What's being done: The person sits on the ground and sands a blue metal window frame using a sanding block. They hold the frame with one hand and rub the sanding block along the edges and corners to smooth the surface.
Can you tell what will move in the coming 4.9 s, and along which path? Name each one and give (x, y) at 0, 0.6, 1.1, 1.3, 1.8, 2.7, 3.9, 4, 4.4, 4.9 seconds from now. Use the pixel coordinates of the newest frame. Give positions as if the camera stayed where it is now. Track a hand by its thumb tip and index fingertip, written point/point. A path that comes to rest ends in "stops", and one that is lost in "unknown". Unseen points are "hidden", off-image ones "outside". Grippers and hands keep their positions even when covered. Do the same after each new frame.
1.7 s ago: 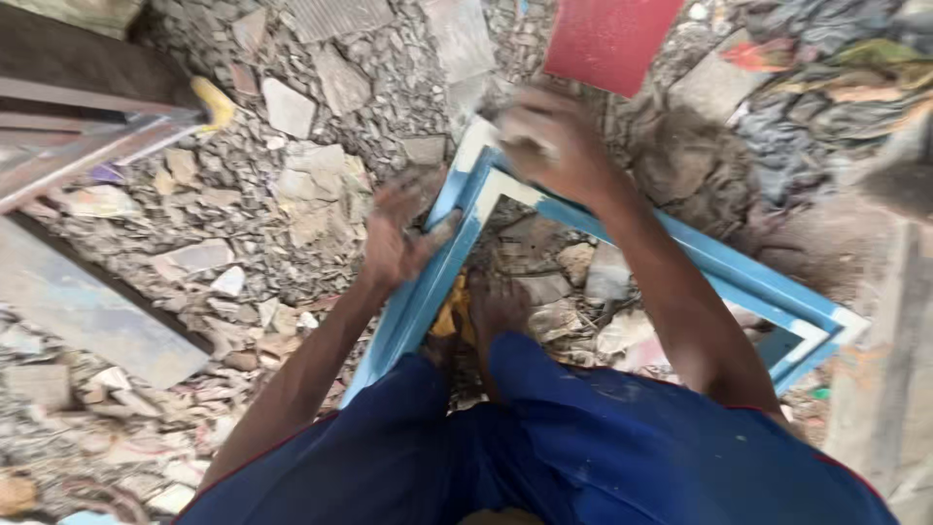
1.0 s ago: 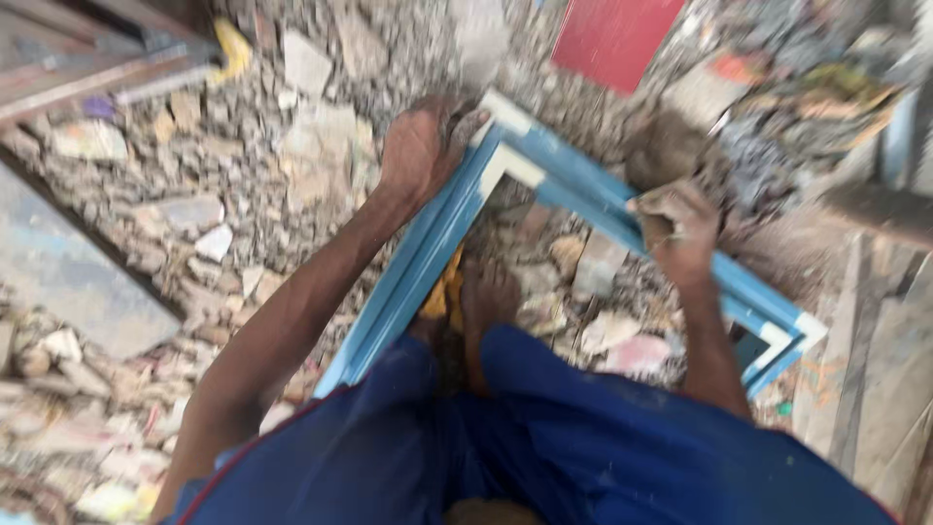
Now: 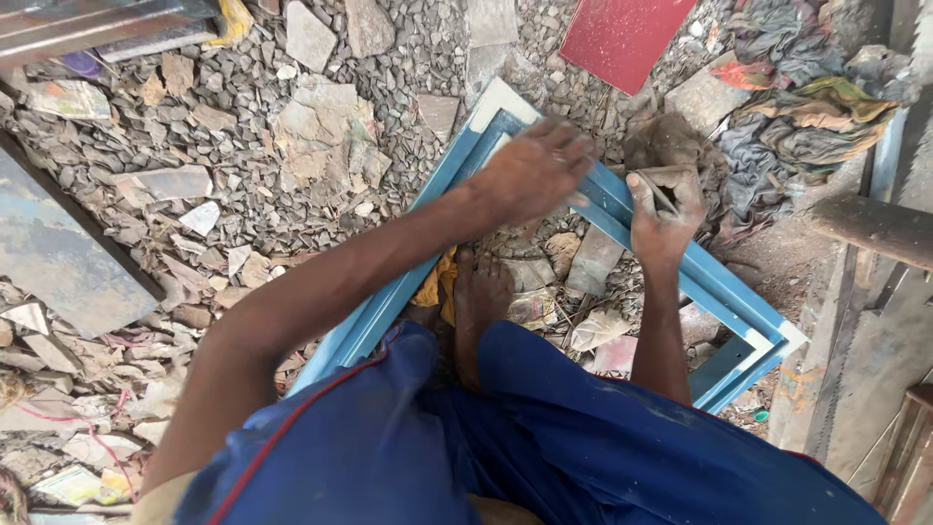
grey-brown sandpaper piece: (663, 193) (664, 193) (677, 182) (641, 167) (484, 155) (458, 108) (409, 168) (441, 136) (476, 96) (445, 140)
left hand: (586, 203)/(593, 146) (519, 88)/(504, 90) (452, 184)/(447, 131) (421, 266)/(414, 209) (474, 178)/(474, 156) (443, 135)/(470, 114) (431, 143)/(451, 115) (436, 147)/(455, 116) (454, 136)/(446, 122) (425, 148)/(459, 114)
right hand: (630, 174)/(644, 180) (633, 176)/(643, 179) (665, 166)/(664, 158) (651, 155)/(674, 146) (496, 174)/(478, 165) (560, 220)/(602, 159) (563, 215)/(605, 162) (567, 216)/(610, 165) (570, 215)/(609, 167) (579, 227)/(616, 174)

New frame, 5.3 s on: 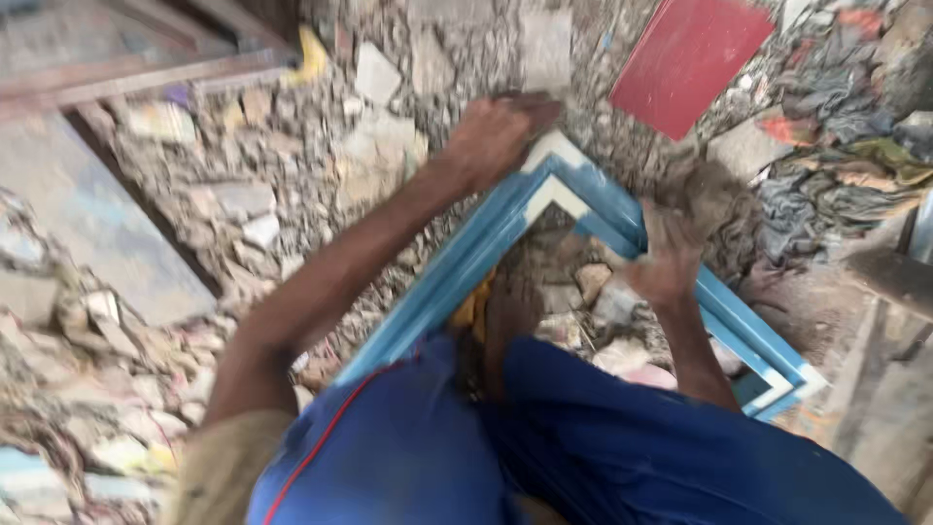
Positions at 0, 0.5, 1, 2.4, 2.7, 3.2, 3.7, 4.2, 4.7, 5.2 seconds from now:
blue metal window frame: (671, 270) (664, 264) (666, 267) (667, 263) (662, 260) (679, 274) (711, 299) (659, 263) (631, 231) (627, 227)
grey-brown sandpaper piece: (532, 114) (471, 180) (490, 164) (519, 119) (515, 130) (475, 50) stops
left hand: (512, 147)/(519, 133) (473, 149)/(515, 132) (491, 170)/(524, 148) (512, 125)/(509, 117) (519, 137)/(509, 118) (537, 160)/(532, 91) (513, 204)/(552, 128) (481, 152)/(504, 103) (472, 129)/(488, 85) (469, 130)/(484, 85)
right hand: (620, 246)/(642, 201) (597, 242)/(636, 203) (594, 251)/(637, 199) (591, 239)/(635, 196) (589, 240)/(631, 199) (576, 246)/(625, 208) (449, 279)/(459, 272) (556, 422)/(582, 433) (671, 441)/(686, 449) (501, 454)/(546, 446)

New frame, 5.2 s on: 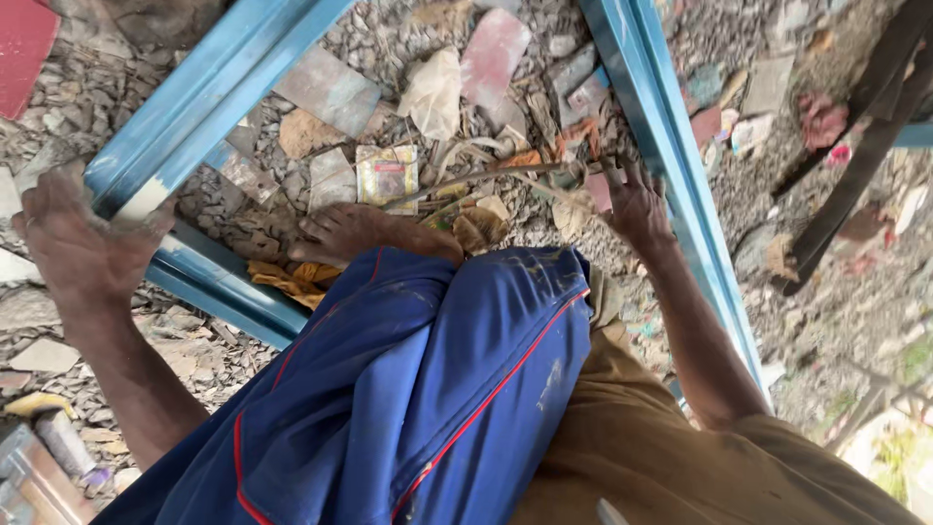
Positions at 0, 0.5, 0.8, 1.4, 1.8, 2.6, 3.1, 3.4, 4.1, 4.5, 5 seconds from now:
blue metal window frame: (248, 51) (295, 6) (205, 48) (207, 71) (208, 84) (126, 144) (144, 118) (167, 97) (201, 58) stops
reddish sanding block: (602, 190) (582, 30) (162, 111) (114, 126) (45, 184) (129, 250) (132, 287) (181, 263) (103, 235) (89, 238) (76, 242)
left hand: (162, 214)/(96, 198) (202, 191)/(102, 146) (229, 198)/(88, 192) (344, 281)/(251, 287) (281, 177)/(164, 166) (218, 290)/(145, 289) (243, 295)/(159, 296) (242, 289)/(161, 288) (89, 440)/(41, 334) outside outside
right hand: (594, 211)/(602, 158) (568, 54)/(561, 40) (244, 68)/(241, 80) (205, 69)/(160, 66) (125, 64)/(33, 52) (205, 237)/(122, 220) (187, 260)/(101, 241) (243, 234)/(146, 219) (223, 229)/(148, 195) (190, 220)/(106, 189) (196, 222)/(112, 198)

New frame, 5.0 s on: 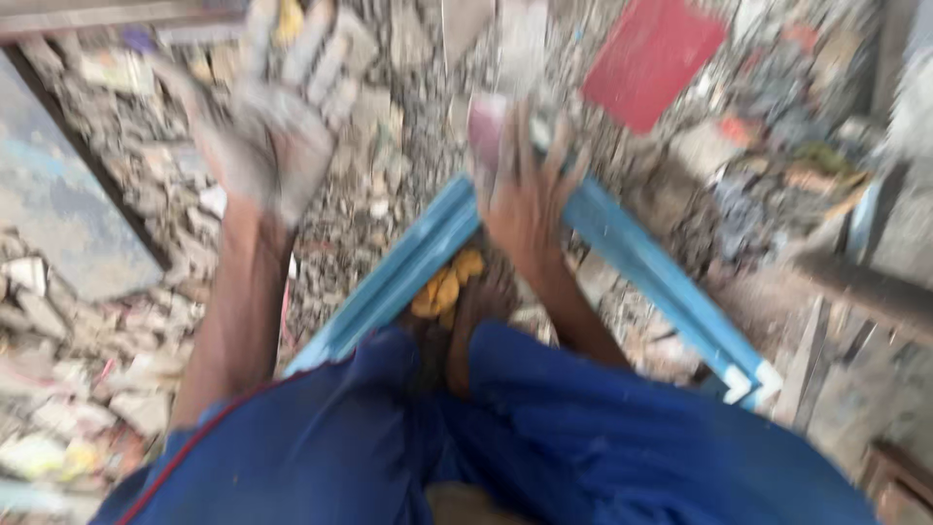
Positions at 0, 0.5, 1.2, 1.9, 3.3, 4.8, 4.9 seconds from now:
reddish sanding block: (490, 131) (478, 159) (458, 165) (471, 131) (519, 166) (544, 127) (565, 174)
left hand: (149, 75)/(276, 14) (196, 69)/(306, 8) (420, 105)/(424, 79) (434, 144)/(430, 75) (462, 202)/(461, 156) (454, 178)/(451, 175) (450, 181)/(452, 174)
right hand: (470, 186)/(500, 137) (470, 186)/(465, 155) (457, 194)/(478, 145) (469, 185)/(486, 133) (523, 195)/(525, 153) (508, 181)/(527, 130) (520, 173)/(541, 126)

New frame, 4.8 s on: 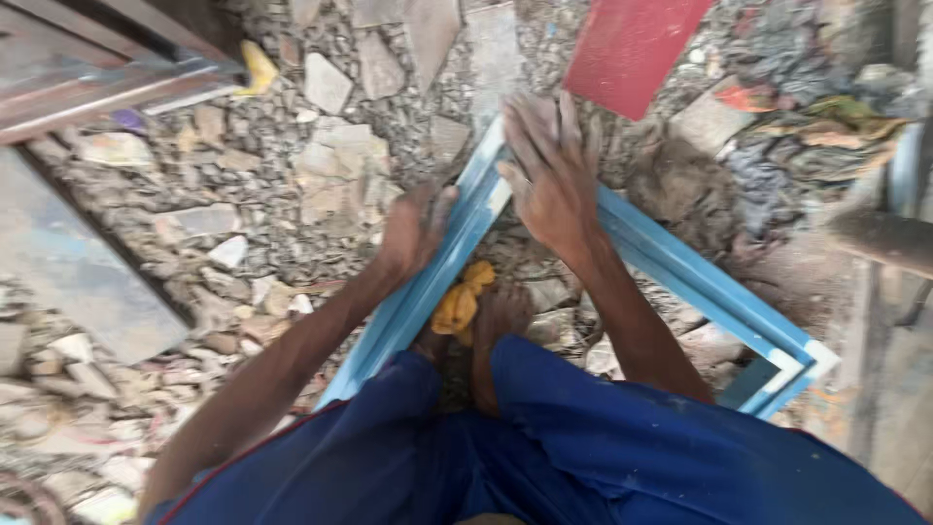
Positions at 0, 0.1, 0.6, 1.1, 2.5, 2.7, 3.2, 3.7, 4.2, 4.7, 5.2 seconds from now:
reddish sanding block: (536, 124) (566, 168) (525, 152) (575, 214) (509, 193) (572, 232) (516, 183) (566, 191) (566, 197) (480, 198) (462, 251)
left hand: (454, 190)/(452, 187) (451, 194)/(453, 185) (452, 207)/(442, 163) (464, 229)/(457, 169) (463, 219)/(461, 151) (466, 221)/(460, 153) (473, 220)/(458, 149) (470, 225)/(464, 166) (473, 214)/(447, 155) (417, 170)/(437, 158) (391, 167)/(420, 160)
right hand: (509, 185)/(520, 130) (520, 175)/(533, 123) (501, 225)/(500, 175) (546, 228)/(539, 188) (481, 243)/(503, 191) (502, 241)/(524, 195) (501, 229)/(509, 189) (533, 238)/(551, 196) (542, 214)/(539, 173) (477, 255)/(490, 213) (439, 295)/(468, 229)

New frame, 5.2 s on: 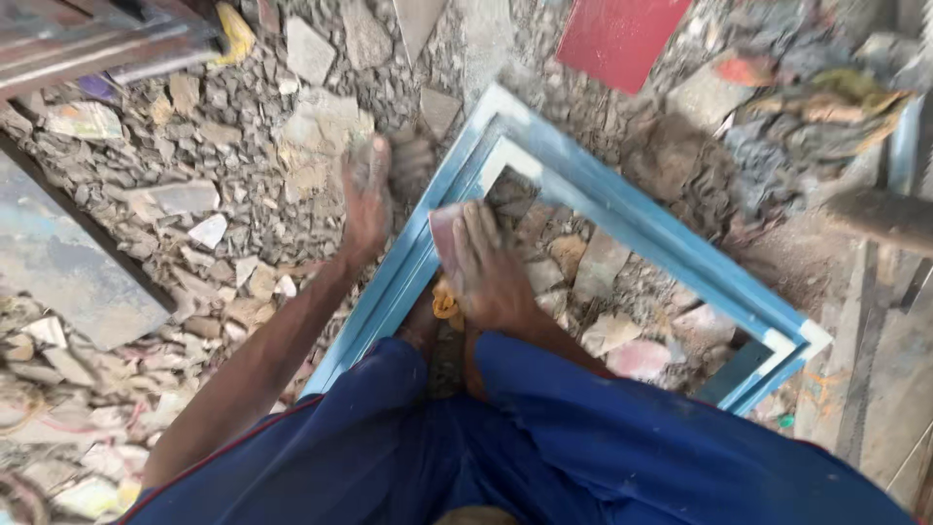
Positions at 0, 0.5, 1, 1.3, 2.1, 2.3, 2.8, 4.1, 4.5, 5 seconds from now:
blue metal window frame: (649, 226) (649, 226) (649, 226) (649, 226) (649, 226) (649, 226) (649, 226) (628, 230) (684, 259) (670, 247)
reddish sanding block: (455, 233) (464, 182) (474, 161) (477, 161) (464, 202) (449, 234) (462, 197) hidden (567, 336) (567, 336)
left hand: (380, 146)/(410, 139) (340, 117)/(382, 104) (323, 102)/(371, 94) (334, 105)/(380, 97) (314, 88)/(362, 72) (310, 82)/(362, 71) (366, 103)/(393, 107) (637, 268)/(702, 239) (669, 285)/(727, 246) (688, 291)/(741, 240)
right hand: (431, 279)/(461, 210) (464, 219)/(477, 173) (451, 224)/(491, 167) (464, 220)/(475, 172) (457, 242)/(466, 196) (438, 250)/(463, 183) (462, 237)/(467, 198) (524, 374)/(530, 358) (594, 354)/(601, 349) (631, 358)/(630, 356)

